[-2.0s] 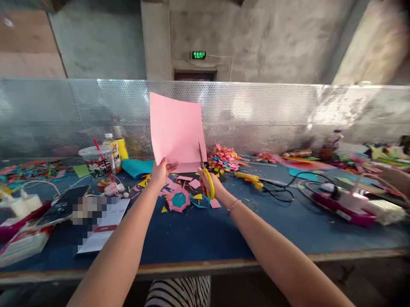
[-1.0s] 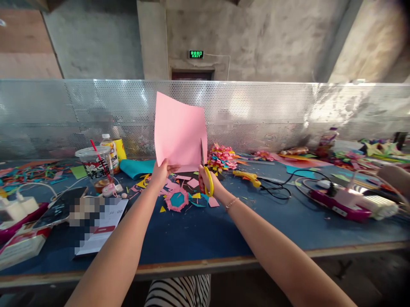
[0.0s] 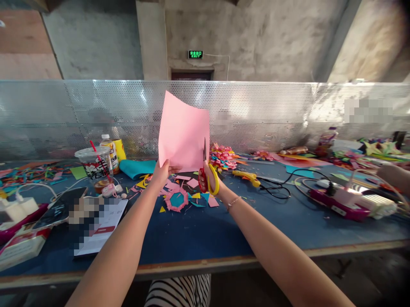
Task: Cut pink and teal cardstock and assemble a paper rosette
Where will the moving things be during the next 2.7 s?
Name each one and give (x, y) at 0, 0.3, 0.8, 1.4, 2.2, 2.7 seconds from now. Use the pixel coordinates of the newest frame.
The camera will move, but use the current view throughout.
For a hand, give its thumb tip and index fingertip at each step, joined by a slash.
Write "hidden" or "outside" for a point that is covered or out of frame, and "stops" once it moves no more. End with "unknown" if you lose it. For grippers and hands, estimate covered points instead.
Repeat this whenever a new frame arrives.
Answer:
large pink cardstock sheet: (184, 135) (185, 137) (189, 139) (193, 138) (194, 138) (196, 142)
left hand: (171, 158)/(171, 155) (171, 160)/(170, 155) (173, 162)/(174, 158) (175, 161)/(176, 160) (175, 163)/(177, 171) (176, 164)/(177, 173)

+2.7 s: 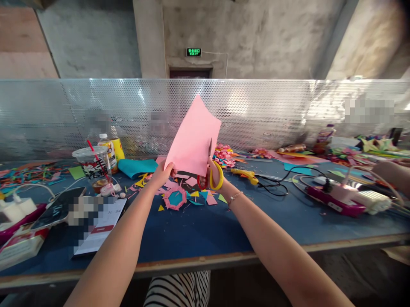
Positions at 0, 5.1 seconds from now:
large pink cardstock sheet: (194, 140) (175, 167)
left hand: (174, 163)/(175, 171) (178, 172)/(176, 174)
right hand: (209, 157)/(203, 171) (210, 177)/(211, 176)

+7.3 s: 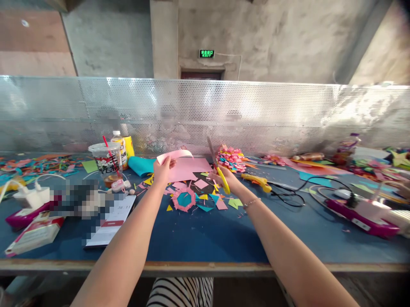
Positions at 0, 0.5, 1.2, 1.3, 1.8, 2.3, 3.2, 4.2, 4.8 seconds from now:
yellow and red scissors: (217, 167) (208, 177) (210, 173) (210, 173) (210, 173) (209, 174) (213, 172) (222, 164) (231, 166)
pink cardstock strip: (176, 153) (179, 152) (193, 153) (193, 152) (195, 153) (194, 153) (187, 161) (200, 176) (200, 157)
left hand: (171, 155)/(171, 157) (176, 153)/(175, 154) (181, 155)/(179, 156) (181, 155)/(180, 156) (183, 156)/(181, 156) (183, 156)/(181, 157) (183, 160)/(180, 160) (200, 181)/(196, 170) (187, 161)/(181, 157)
right hand: (209, 175)/(216, 176) (208, 173)/(208, 190) (207, 168)/(207, 181) (207, 168)/(208, 181) (205, 169)/(207, 184) (205, 169)/(207, 185) (208, 166)/(211, 181) (206, 175)/(217, 174) (213, 166)/(222, 167)

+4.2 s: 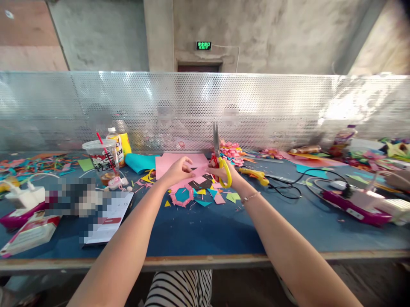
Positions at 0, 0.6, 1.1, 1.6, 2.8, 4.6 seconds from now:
yellow and red scissors: (219, 159) (228, 160) (217, 161) (205, 170) (200, 173) (202, 176)
pink cardstock strip: (197, 171) (197, 152) (183, 158) (166, 151) (169, 151) (178, 142)
left hand: (197, 176)/(193, 165) (184, 156)/(178, 152) (195, 162)/(194, 167) (183, 154)/(181, 155) (188, 155)/(186, 157) (181, 155)/(179, 156)
right hand: (203, 169)/(214, 168) (211, 161)/(219, 162) (201, 165)/(209, 168) (197, 172)/(205, 177) (195, 176)/(201, 184) (200, 178)/(209, 188)

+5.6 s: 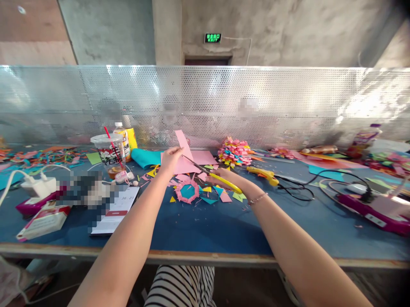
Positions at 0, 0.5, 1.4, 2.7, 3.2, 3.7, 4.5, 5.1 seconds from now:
yellow and red scissors: (209, 175) (207, 176) (208, 177) (219, 184) (222, 181) stops
pink cardstock strip: (184, 147) (184, 145) (186, 149) (183, 148) (184, 153) (184, 156) stops
left hand: (185, 147)/(181, 153) (185, 149)/(183, 152) (187, 151)/(183, 155) (184, 153)/(183, 155) (183, 158)/(182, 161) (180, 160)/(182, 163) (183, 161)/(184, 164) (183, 162)/(183, 163)
right hand: (205, 179)/(216, 182) (210, 182)/(218, 184) (204, 182)/(217, 187) (218, 183)/(222, 181) (198, 182)/(191, 182) (188, 190)/(181, 190) (190, 188)/(190, 189) (203, 170)/(202, 173)

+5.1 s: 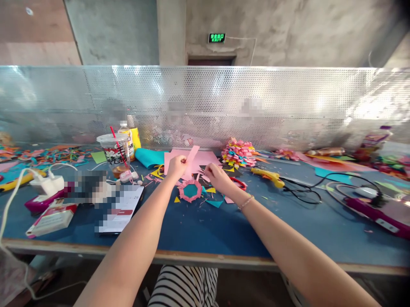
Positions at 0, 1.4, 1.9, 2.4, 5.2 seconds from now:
yellow and red scissors: (233, 183) (223, 188) (223, 184) hidden (228, 165)
pink cardstock strip: (190, 159) (211, 177) (212, 185) stops
teal cardstock sheet: (149, 157) (149, 157) (150, 157) (154, 154) (192, 151)
left hand: (187, 163)/(188, 163) (165, 169)/(167, 166) (163, 171)/(164, 168) (168, 157)/(166, 148) (179, 153)/(169, 138)
right hand: (207, 171)/(206, 174) (217, 180)/(219, 184) (225, 180)/(224, 180) unknown

